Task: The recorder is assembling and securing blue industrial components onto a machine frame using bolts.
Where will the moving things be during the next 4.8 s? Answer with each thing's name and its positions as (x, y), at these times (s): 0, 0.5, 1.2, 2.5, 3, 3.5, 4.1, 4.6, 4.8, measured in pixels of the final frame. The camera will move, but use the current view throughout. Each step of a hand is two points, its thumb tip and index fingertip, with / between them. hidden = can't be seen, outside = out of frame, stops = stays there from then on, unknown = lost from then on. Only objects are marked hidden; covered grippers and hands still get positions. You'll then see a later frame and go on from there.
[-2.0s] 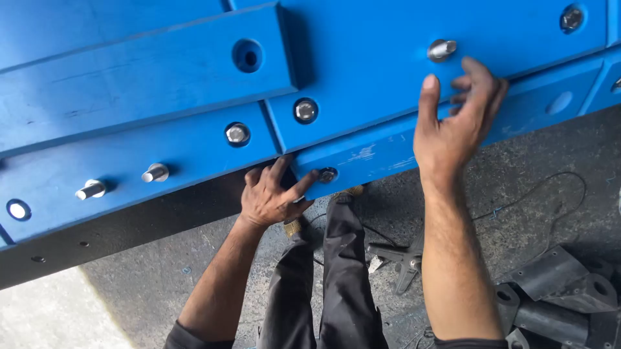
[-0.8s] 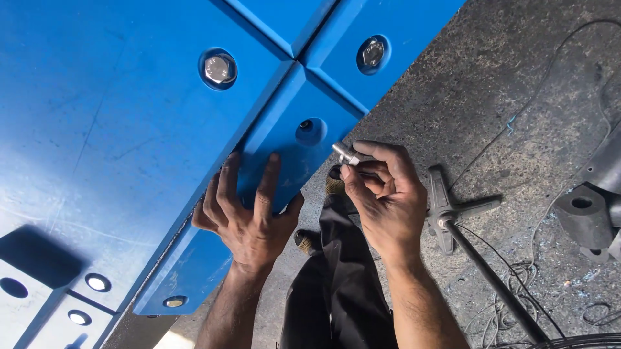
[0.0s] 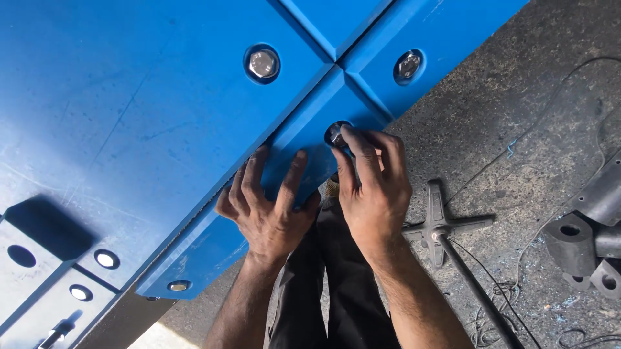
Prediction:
silver hex bolt with washer: (339, 136) (343, 128) (348, 121) (339, 122) (340, 128) stops
left hand: (314, 190)/(303, 156) (323, 181)/(308, 151) (315, 176)/(317, 150) (325, 184)/(314, 151) (319, 186)/(313, 149) (324, 183)/(312, 148) (326, 175)/(318, 148) stops
right hand: (331, 150)/(345, 129) (329, 134)/(352, 127) (338, 126)/(362, 120) (328, 130)/(349, 133) (333, 137)/(354, 120) (332, 138)/(349, 122) (332, 137)/(360, 135) (332, 149)/(355, 135) (340, 138)/(352, 121)

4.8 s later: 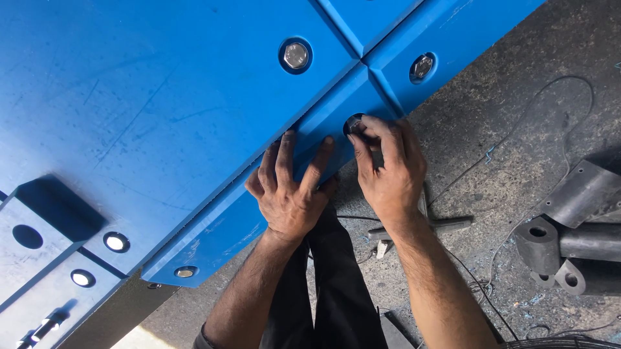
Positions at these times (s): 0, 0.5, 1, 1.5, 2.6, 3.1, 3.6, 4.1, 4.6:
silver hex bolt with washer: (356, 126) (354, 122) (353, 119) (348, 125) (348, 131) (348, 131) (345, 138) (336, 135) hidden
left hand: (334, 175)/(329, 144) (333, 173)/(329, 141) (334, 174)/(325, 141) (325, 171)/(320, 142) (318, 174)/(323, 143) (344, 168)/(306, 132) (342, 170)/(307, 132) (319, 163)/(299, 126) (311, 168)/(294, 141)
right hand: (353, 136)/(366, 119) (345, 114)/(367, 120) (345, 125)/(365, 130) (342, 139)/(354, 146) (389, 146)/(388, 122) (367, 151)/(391, 130) (338, 149)/(352, 127) (329, 147)/(348, 133) (329, 141)/(348, 140)

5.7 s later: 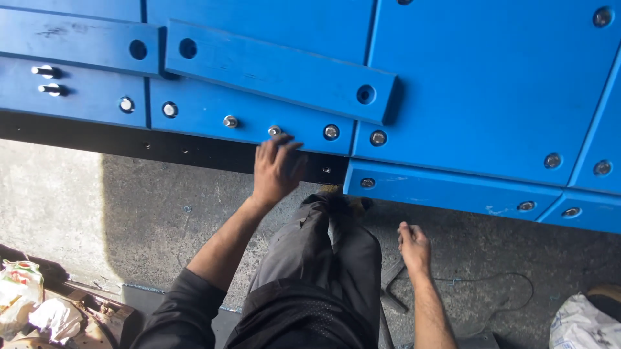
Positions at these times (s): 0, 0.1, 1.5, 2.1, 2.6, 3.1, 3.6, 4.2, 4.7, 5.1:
blue bevelled strip with two holes: (278, 73) (278, 73) (303, 131) (337, 112) (339, 113) (331, 118) (313, 154) (326, 166) (334, 114) (332, 115)
left hand: (304, 158)/(298, 142) (277, 120)/(271, 94) (281, 156)/(282, 111) (316, 124)/(325, 83) (316, 126)/(328, 85) (312, 128)/(324, 87) (294, 209)/(297, 179) (273, 155)/(271, 117) (274, 124)/(270, 82) (277, 118)/(275, 76)
right hand: (402, 223)/(398, 233) (384, 219)/(381, 230) (359, 169)/(361, 176) (395, 134)/(407, 136) (391, 135)/(396, 140) (386, 137)/(393, 142) (344, 155)/(337, 154) (271, 133)/(285, 125) (391, 139)/(386, 139) (390, 132)/(385, 142)

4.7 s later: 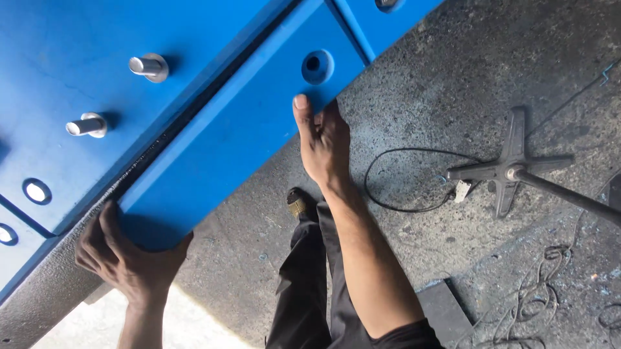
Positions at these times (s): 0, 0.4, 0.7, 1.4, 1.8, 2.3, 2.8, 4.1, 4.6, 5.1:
blue bevelled strip with two holes: (223, 136) (225, 138) (229, 140) (232, 124) (252, 95) (241, 113) (216, 146) (219, 140) stops
left hand: (185, 225)/(113, 210) (180, 216)/(105, 198) (183, 216)/(109, 200) (161, 224)/(67, 224) (167, 221)/(65, 223) (169, 219)/(73, 218) (148, 244)/(73, 238) (145, 233)/(76, 222) (145, 234)/(76, 223) (213, 179)/(170, 141)
right hand: (302, 104)/(303, 97) (291, 98)/(306, 102) (294, 95)/(307, 102) (328, 61)/(338, 73) (388, 23)/(374, 42) (361, 43)/(361, 46) (292, 108)/(300, 103) (289, 102)/(304, 102) (286, 102)/(302, 100) (290, 104)/(306, 91)

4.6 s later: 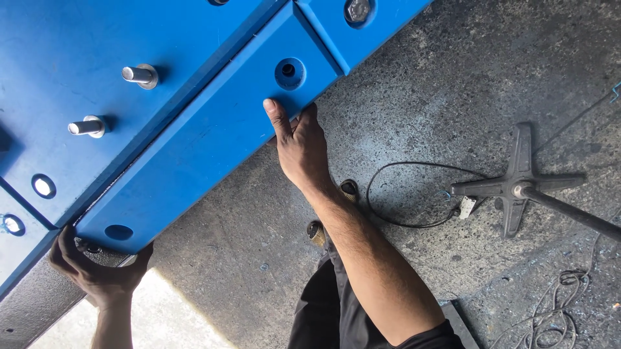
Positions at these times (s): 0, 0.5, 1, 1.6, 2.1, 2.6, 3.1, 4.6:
blue bevelled strip with two holes: (209, 147) (206, 146) (205, 144) (236, 222) (261, 197) (224, 150) (217, 135) (201, 150)
left hand: (143, 241)/(73, 230) (205, 185)/(157, 148) (229, 163)/(181, 114) (307, 275)/(259, 264) (266, 257)/(238, 237) (240, 192)/(201, 145) (228, 176)/(205, 135) (232, 180)/(195, 143)
right hand: (268, 106)/(290, 103) (271, 107)/(292, 95) (271, 106)/(294, 93) (245, 194)/(254, 185) (131, 282)/(176, 246) (130, 263)/(124, 243) (303, 90)/(308, 82) (295, 96)/(295, 96)

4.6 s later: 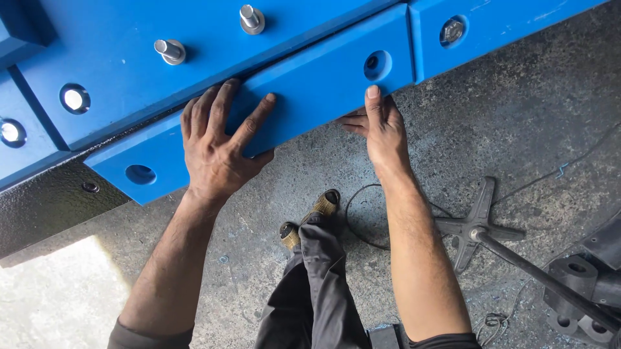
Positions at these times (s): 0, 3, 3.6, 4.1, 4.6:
blue bevelled strip with two holes: (260, 111) (277, 127) (288, 126) (287, 150) (286, 164)
silver hex bolt with washer: (251, 18) (251, 18) (251, 18) (251, 18) (298, 114)
left hand: (270, 152)/(272, 100) (284, 166)/(280, 120) (287, 139)/(302, 113) (300, 178)/(312, 140) (299, 196)/(306, 158)
right hand: (375, 91)/(355, 94) (386, 105)/(377, 43) unknown

